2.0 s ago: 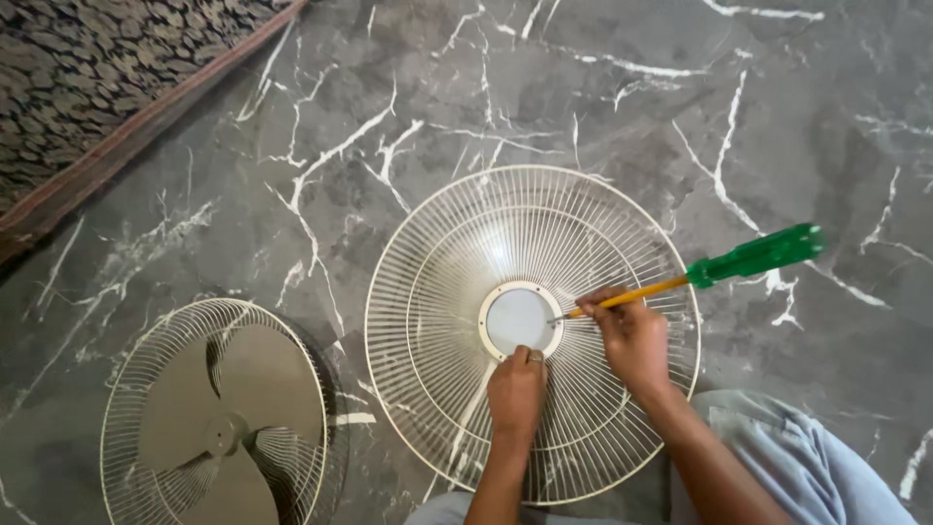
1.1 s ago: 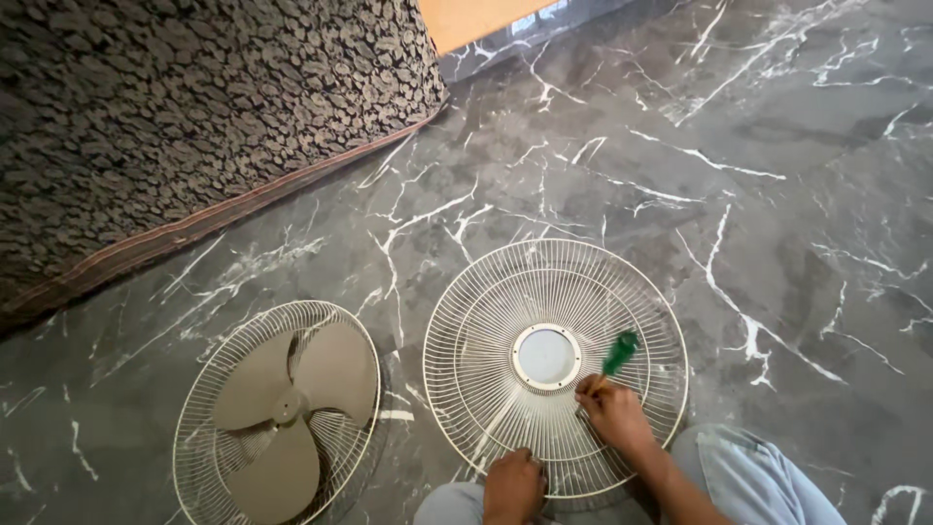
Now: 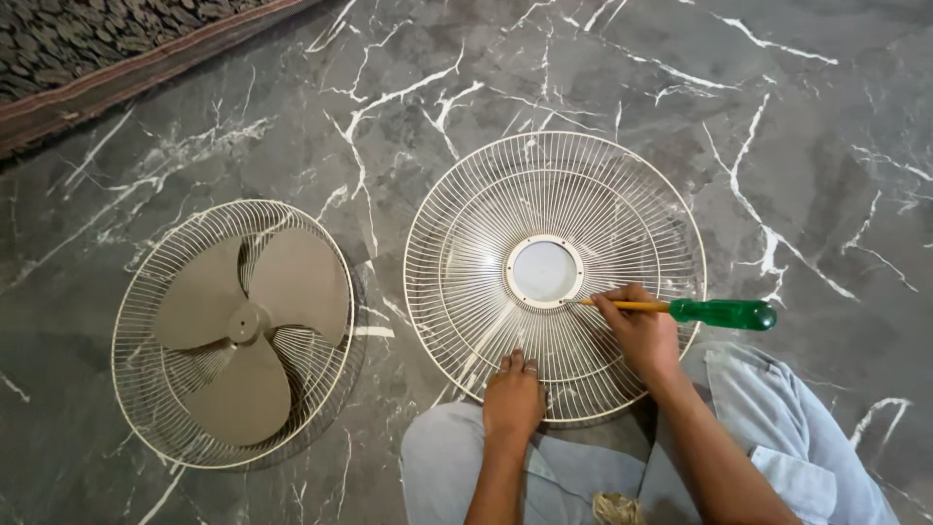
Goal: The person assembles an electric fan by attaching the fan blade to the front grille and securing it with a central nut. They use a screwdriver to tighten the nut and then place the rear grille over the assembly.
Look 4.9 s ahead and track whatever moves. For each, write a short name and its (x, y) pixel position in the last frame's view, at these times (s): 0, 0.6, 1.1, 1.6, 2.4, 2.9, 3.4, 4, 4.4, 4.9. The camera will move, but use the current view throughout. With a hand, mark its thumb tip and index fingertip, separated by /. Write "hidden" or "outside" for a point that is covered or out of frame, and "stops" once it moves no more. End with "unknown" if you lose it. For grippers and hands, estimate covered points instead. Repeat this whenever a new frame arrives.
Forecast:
green-handled screwdriver with yellow shaft: (671, 308) (657, 306) (631, 290) (594, 258) (597, 339) (500, 303) (508, 304) (527, 300) (528, 299) (536, 297)
left hand: (539, 384)/(529, 361) (540, 385)/(530, 363) (542, 386)/(532, 363) (541, 387)/(535, 372) (616, 350)/(618, 324) (520, 299)/(514, 294) (524, 301)/(523, 295) (540, 305)/(543, 293) (541, 304)/(544, 292) (546, 303)/(553, 290)
right hand: (600, 299)/(609, 297) (591, 298)/(600, 298) (575, 297)/(589, 297) (558, 273)/(577, 285) (560, 298)/(576, 299) (586, 304)/(593, 292) (591, 302)/(592, 295) (591, 325)/(584, 320) stops

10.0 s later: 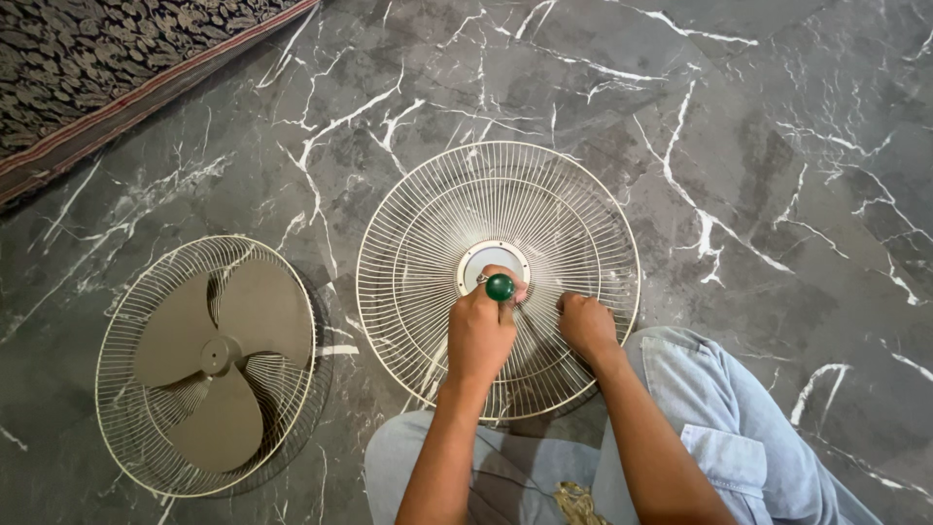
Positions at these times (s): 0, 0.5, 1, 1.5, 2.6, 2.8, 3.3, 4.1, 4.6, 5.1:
left hand: (512, 296)/(514, 283) (513, 297)/(515, 283) (516, 298)/(518, 285) (513, 296)/(515, 284) (509, 297)/(512, 288) (509, 296)/(514, 283) (515, 300)/(527, 292) (519, 213)/(474, 209) (569, 233)/(506, 219) (577, 234)/(512, 180)
right hand: (567, 315)/(562, 310) (565, 315)/(561, 309) (565, 316)/(561, 310) (568, 315)/(561, 309) (568, 316)/(562, 310) (554, 304)/(554, 292) (490, 352)/(486, 345) (444, 273)/(452, 255) (513, 287)/(513, 279) (515, 285)/(509, 267)

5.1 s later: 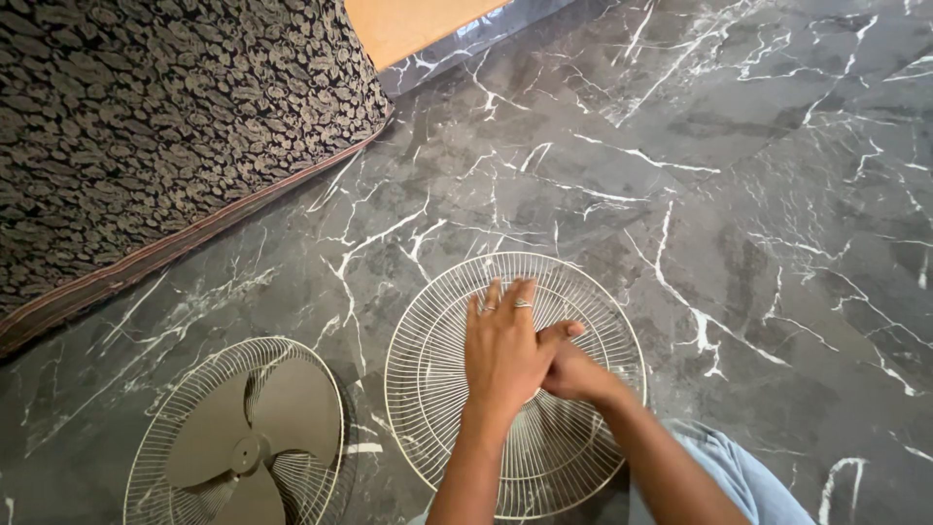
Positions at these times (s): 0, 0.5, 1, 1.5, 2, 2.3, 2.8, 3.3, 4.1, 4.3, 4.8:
left hand: (580, 320)/(526, 280) (591, 355)/(551, 299) (564, 321)/(508, 295) (560, 314)/(510, 306) (576, 336)/(529, 307) (564, 334)/(515, 308) (571, 324)/(510, 311) (582, 330)/(530, 313) (598, 309)/(546, 311) (601, 350)/(559, 329) (616, 332)/(567, 341)
right hand: (528, 374)/(522, 358) (526, 373)/(518, 349) (482, 368)/(478, 331) (467, 368)/(468, 337) (478, 377)/(482, 327) (485, 367)/(483, 331) (470, 379)/(472, 338) (493, 353)/(487, 326) (505, 353)/(494, 332) (537, 393)/(526, 339) (521, 362)/(505, 346)

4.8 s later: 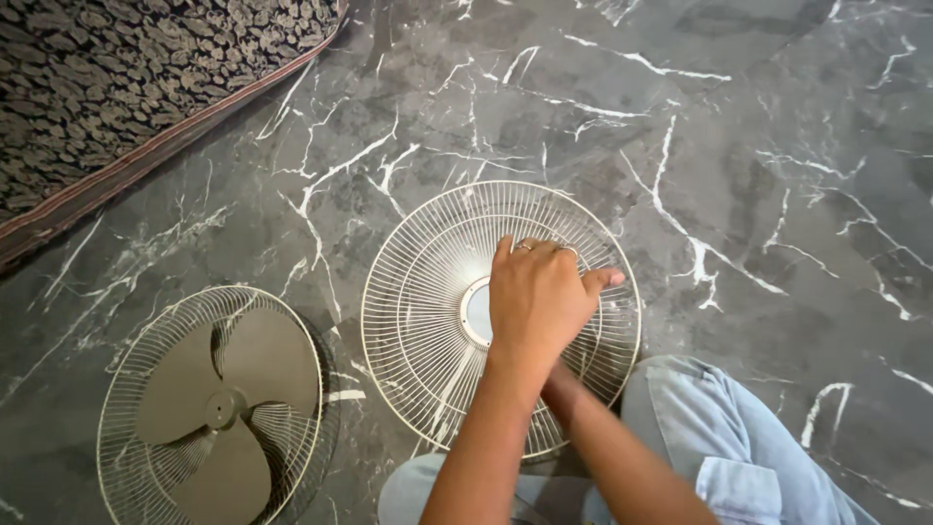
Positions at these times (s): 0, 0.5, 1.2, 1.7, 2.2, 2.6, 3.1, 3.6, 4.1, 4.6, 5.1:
green-handled screwdriver with yellow shaft: hidden hidden (905, 422) (717, 372) outside (698, 396) outside (755, 276) (647, 392) (603, 315) (585, 350)
left hand: (619, 273)/(562, 282) (671, 333)/(619, 330) (551, 426)/(529, 402) (570, 427)/(551, 412) (558, 444)/(544, 413) (564, 446)/(547, 417) (557, 449)/(545, 414) (564, 446)/(537, 424) (554, 437)/(526, 418) (555, 441)/(532, 420) (545, 447)/(537, 423)
right hand: (511, 302)/(495, 284) (593, 339)/(564, 322) (893, 406)/(862, 398) (663, 408)/(660, 376) (932, 418)/outside (669, 414)/(658, 360) (863, 363)/(886, 334) (692, 384)/(708, 334) (664, 408)/(680, 382) (563, 332)/(567, 324) (555, 333)/(558, 324)

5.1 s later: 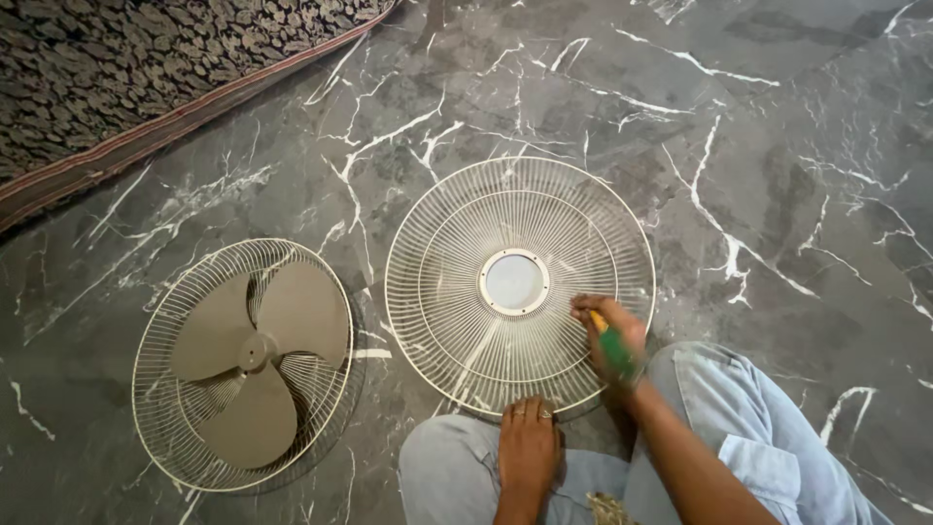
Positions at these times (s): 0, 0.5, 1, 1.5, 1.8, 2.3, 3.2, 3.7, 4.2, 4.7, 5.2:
green-handled screwdriver with yellow shaft: (605, 332) (606, 308) (617, 291) (623, 292) (629, 309) (621, 307) (587, 302) (499, 314) hidden hidden hidden
left hand: (556, 426)/(549, 403) (559, 425)/(550, 408) (579, 428)/(552, 428) (569, 425)/(550, 424) (568, 426)/(549, 426) (568, 426)/(551, 426) (568, 429)/(553, 430) (485, 314)/(458, 288) (651, 282)/(603, 259) (629, 295)/(585, 248) (669, 235)/(591, 203)
right hand: (577, 315)/(580, 307) (574, 311)/(572, 306) (601, 295)/(591, 311) (582, 311)/(580, 309) (584, 307)/(577, 307) (582, 309)/(574, 311) (552, 315)/(554, 309) (512, 317)/(516, 317) (563, 342)/(555, 313) (634, 303)/(559, 302) (543, 295)/(521, 275)

